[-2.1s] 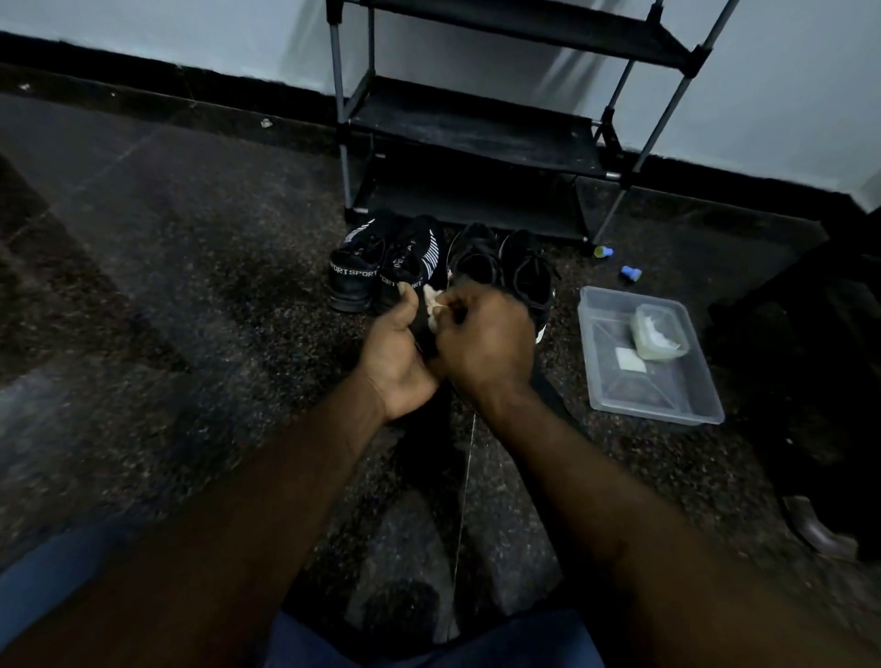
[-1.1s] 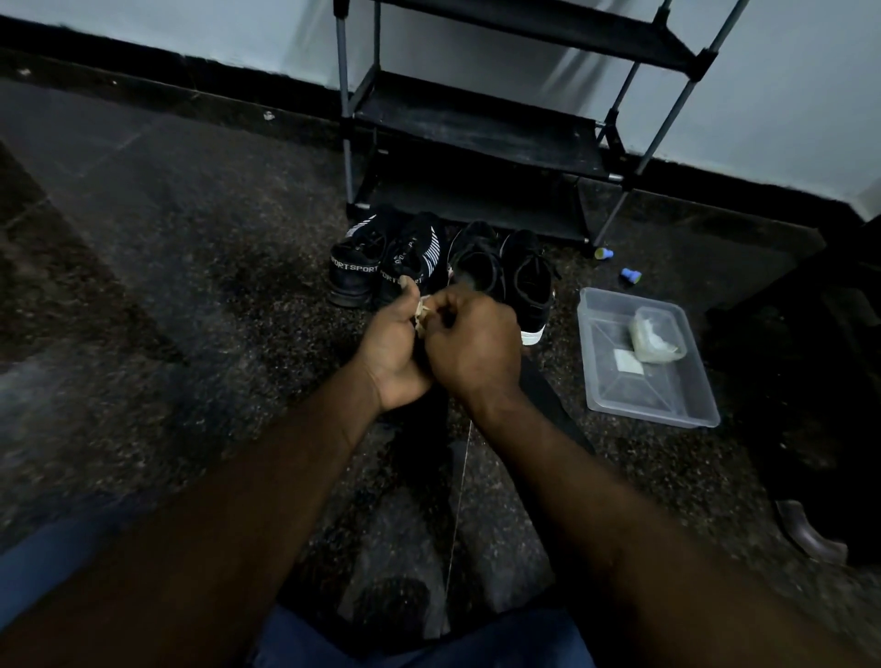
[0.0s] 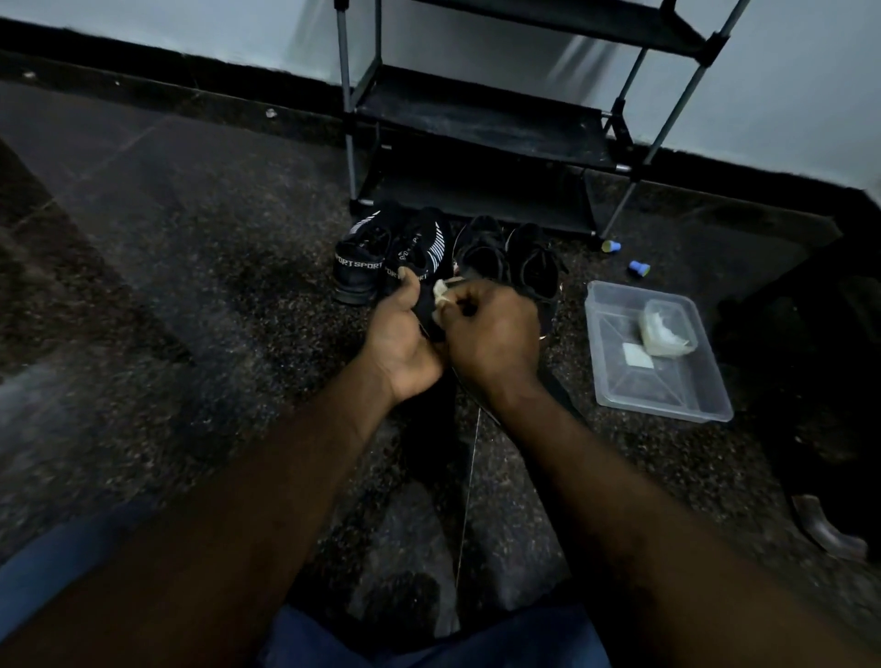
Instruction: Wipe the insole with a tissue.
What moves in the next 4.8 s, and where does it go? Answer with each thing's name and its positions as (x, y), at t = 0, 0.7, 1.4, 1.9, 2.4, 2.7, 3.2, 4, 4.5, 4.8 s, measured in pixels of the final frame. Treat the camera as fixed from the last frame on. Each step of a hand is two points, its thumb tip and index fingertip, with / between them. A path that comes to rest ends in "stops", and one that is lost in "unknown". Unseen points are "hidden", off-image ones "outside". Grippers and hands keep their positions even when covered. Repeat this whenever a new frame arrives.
crumpled tissue: (442, 295) (441, 297) (441, 294) (469, 290) (452, 299) (447, 296) (434, 296) (439, 287) (433, 288) (451, 270)
black insole: (431, 317) (429, 314) (426, 315) (471, 316) (459, 316) (457, 309) (450, 301) stops
left hand: (410, 269)/(471, 288) (410, 277)/(462, 294) (419, 284)/(454, 285) (417, 270)/(459, 304) (443, 333)/(468, 307) (441, 337)/(467, 303) (431, 337)/(458, 301) (435, 335)/(462, 296) (437, 335)/(460, 301) (438, 335)/(462, 288)
right hand: (441, 298)/(443, 299) (443, 297)/(446, 299) (444, 301)/(448, 298) (474, 293)/(473, 296) (460, 299)/(460, 299) (452, 300)/(454, 298) (440, 302)/(444, 300) (444, 293)/(446, 293) (441, 293)/(441, 295) (462, 272)/(459, 273)

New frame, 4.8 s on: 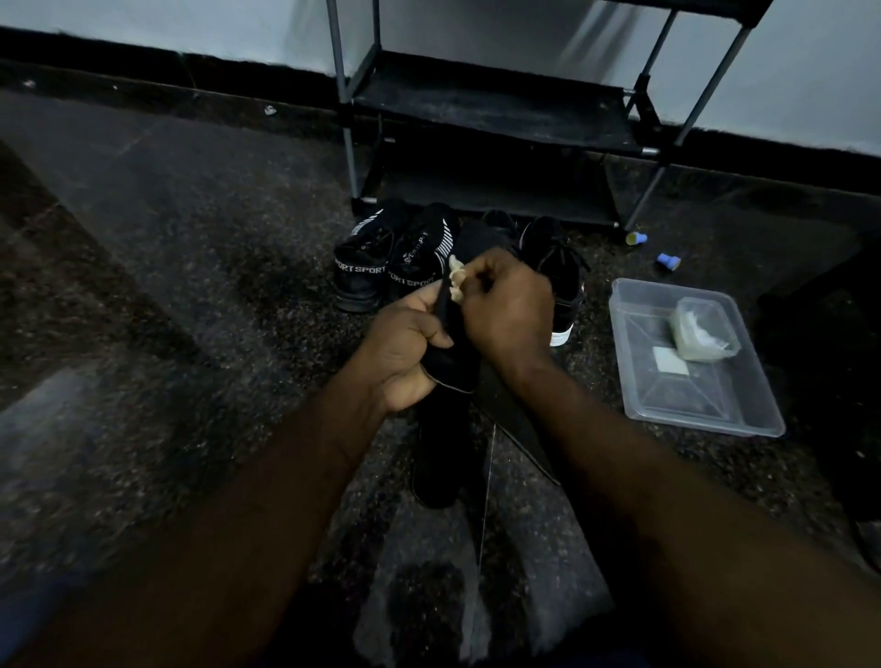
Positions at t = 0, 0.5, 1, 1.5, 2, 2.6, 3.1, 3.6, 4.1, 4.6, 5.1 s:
crumpled tissue: (457, 277) (449, 280) (433, 290) (440, 294) (440, 294) (451, 281) (444, 289) (434, 298) (441, 334) (453, 322) (431, 323)
black insole: (458, 310) (459, 301) (456, 291) (458, 298) (455, 299) (453, 296) (450, 299) (455, 287) (455, 298) (438, 287) (445, 267)
left hand: (444, 352)/(471, 296) (450, 345)/(472, 289) (448, 345)/(474, 293) (452, 346)/(477, 294) (442, 351)/(471, 299) (442, 349)/(473, 283) (444, 351)/(471, 291) (438, 350)/(467, 287) (433, 353)/(456, 295) (413, 305)/(433, 270) (419, 289)/(434, 267)
right hand: (470, 279)/(466, 280) (457, 285)/(456, 288) (443, 300)/(443, 301) (450, 297)/(450, 296) (449, 289)/(451, 295) (460, 277)/(459, 284) (448, 285)/(452, 292) (441, 310)/(443, 308) (449, 338)/(453, 339) (455, 315)/(458, 322) (439, 330)/(433, 322)

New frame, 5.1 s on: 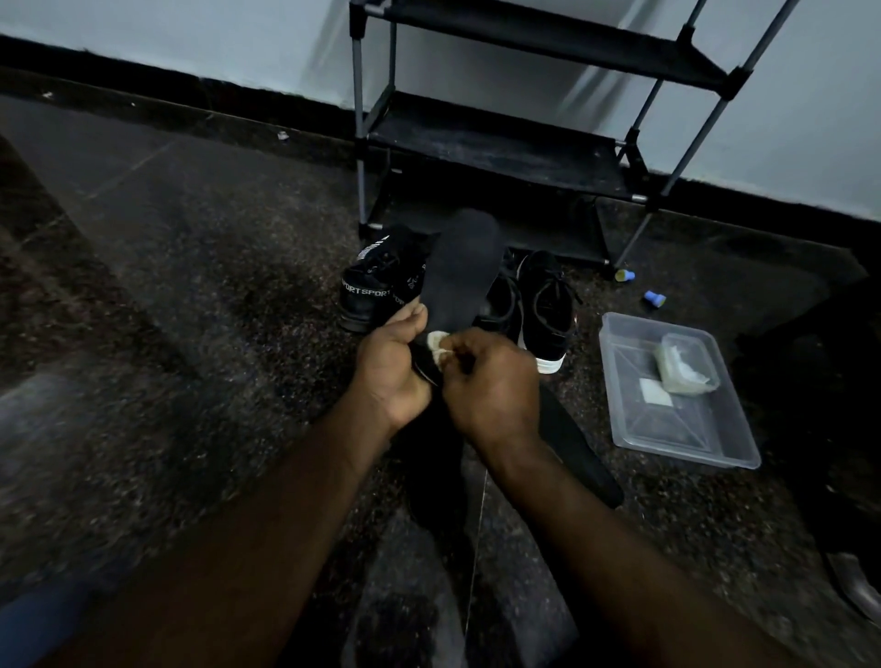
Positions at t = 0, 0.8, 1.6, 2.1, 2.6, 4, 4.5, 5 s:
crumpled tissue: (439, 347) (417, 348) (458, 309) (407, 381) (405, 396) (392, 460) (405, 439) (474, 410)
black insole: (453, 296) (439, 305) (450, 289) (419, 289) (396, 310) (361, 429) (365, 433) (361, 421)
black insole: (438, 466) (438, 466) (438, 466) (438, 466) (438, 466) (433, 433) (412, 452) (423, 432)
left hand: (428, 315)/(443, 296) (420, 317)/(424, 291) (422, 312)/(433, 283) (391, 310)/(404, 284) (370, 339)/(379, 302) (361, 450)/(370, 398) (374, 436)/(375, 394) (474, 389)/(469, 396)
right hand: (446, 354)/(440, 346) (424, 351)/(423, 347) (460, 312)/(452, 302) (412, 376)/(407, 368) (412, 392)/(407, 391) (401, 454)/(416, 453) (411, 438)/(414, 442) (486, 402)/(476, 412)

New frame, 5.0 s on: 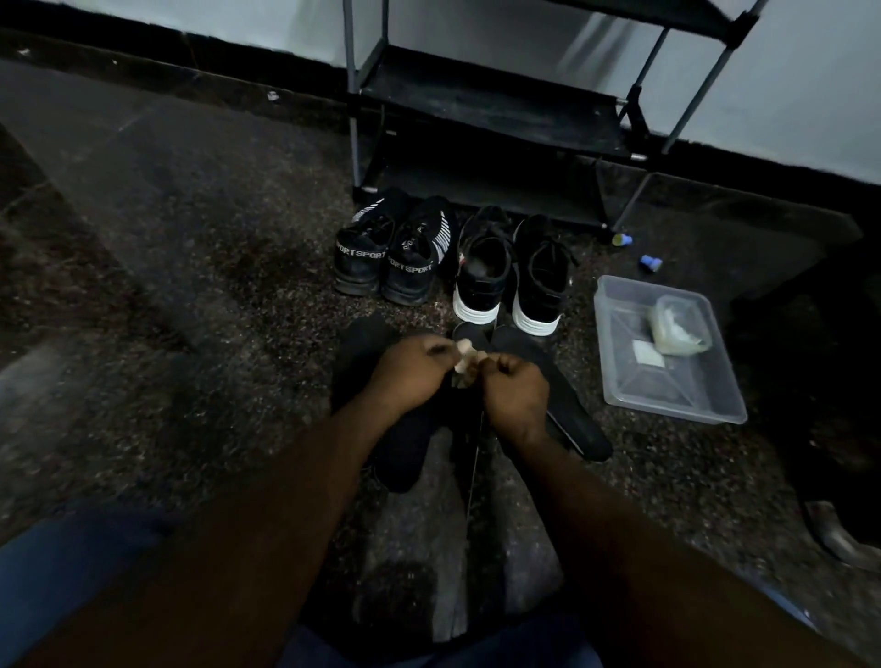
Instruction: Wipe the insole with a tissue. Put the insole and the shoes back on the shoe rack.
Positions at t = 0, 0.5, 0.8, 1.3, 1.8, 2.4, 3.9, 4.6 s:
crumpled tissue: (467, 361) (577, 349) (640, 349) (715, 328) (701, 317) (680, 310) (714, 328) (714, 328)
black insole with pale edge: (493, 383) (493, 383) (493, 383) (493, 383) (493, 383) (493, 383) (527, 367) (514, 357)
black insole with pale edge: (562, 397) (562, 397) (562, 397) (562, 397) (562, 397) (562, 397) (548, 362) (569, 348)
left hand: (468, 345)/(463, 354) (568, 351)/(560, 352) (606, 353)/(613, 351) (681, 337)/(679, 330) (663, 321)/(671, 321) (645, 323)/(649, 322) (542, 384)/(529, 364) (510, 385)/(517, 373)
right hand: (479, 358)/(471, 369) (564, 350)/(569, 343) (644, 334)/(648, 333) (703, 335)/(705, 316) (702, 308)/(707, 304) (682, 314)/(679, 306) (562, 385)/(571, 398) (562, 393)/(570, 398)

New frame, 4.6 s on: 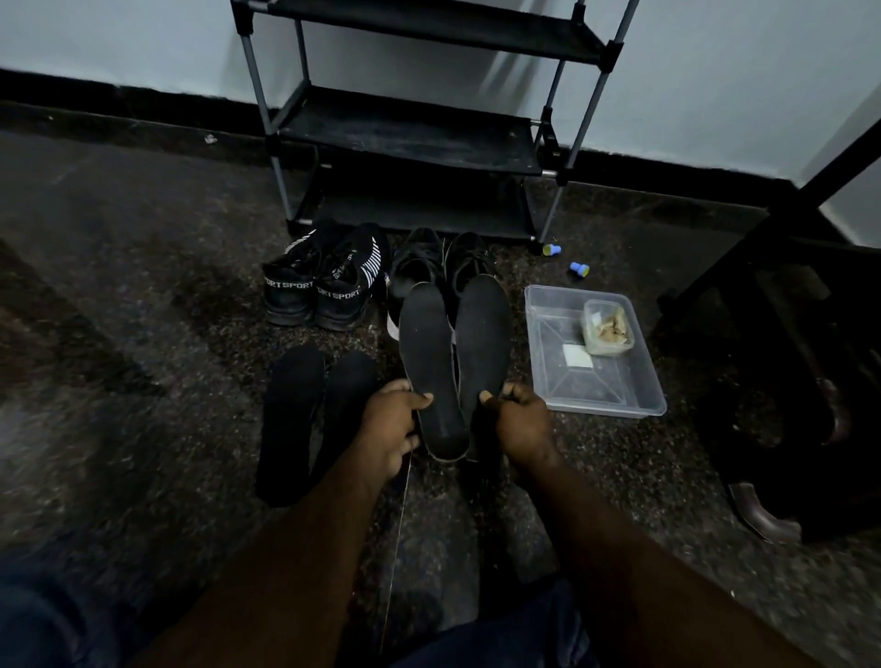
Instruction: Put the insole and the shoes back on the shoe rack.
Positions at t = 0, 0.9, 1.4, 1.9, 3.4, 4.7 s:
crumpled tissue: (611, 328) (611, 328) (611, 328) (611, 328) (511, 290) (459, 344)
black insole with pale edge: (432, 372) (418, 373) (421, 372) (430, 385) (487, 358) (473, 358)
black insole with pale edge: (482, 358) (466, 359) (473, 360) (473, 408) (496, 413) (496, 413)
left hand: (429, 400)/(435, 387) (430, 379)/(431, 365) (433, 370)/(452, 375) (435, 394)/(451, 392) (464, 319)/(508, 339) (447, 317)/(490, 332)
right hand: (482, 402)/(485, 407) (473, 390)/(473, 397) (479, 392)/(477, 399) (493, 401)/(504, 407) (521, 292)/(519, 286) (462, 350)/(459, 350)

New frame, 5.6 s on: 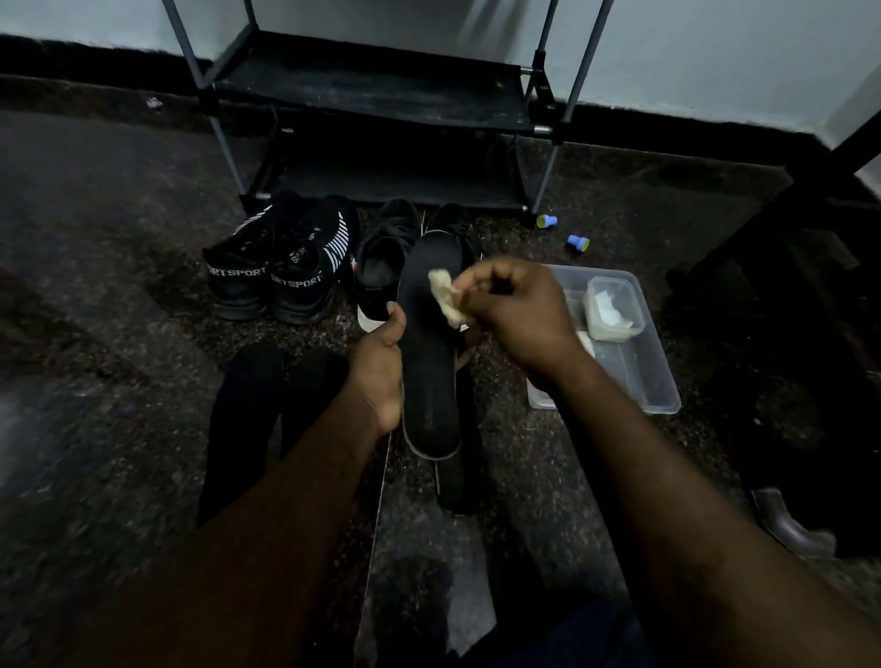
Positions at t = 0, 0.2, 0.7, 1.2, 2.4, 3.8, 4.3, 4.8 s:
crumpled tissue: (447, 296) (417, 357) (435, 344) (451, 418) (449, 350) (396, 481) (463, 328) (397, 490)
black insole with pale edge: (432, 344) (437, 346) (413, 369) (386, 420) (396, 435) (396, 435) (396, 435) hidden
black insole with pale edge: (461, 475) (461, 475) (461, 475) (461, 475) (474, 424) (438, 392) (449, 391) (428, 368)
left hand: (396, 306)/(444, 310) (396, 308)/(449, 321) (382, 325)/(425, 341) (369, 380)/(365, 392) (456, 400)/(481, 383) (403, 308)/(453, 322) (427, 309)/(466, 315) (397, 297)/(444, 304)
right hand: (464, 299)/(459, 290) (436, 364)/(422, 352) (452, 342)/(444, 337) (461, 422)/(462, 421) (467, 362)/(453, 341) (416, 476)/(403, 473) (481, 328)/(470, 316) (419, 477)/(406, 475)

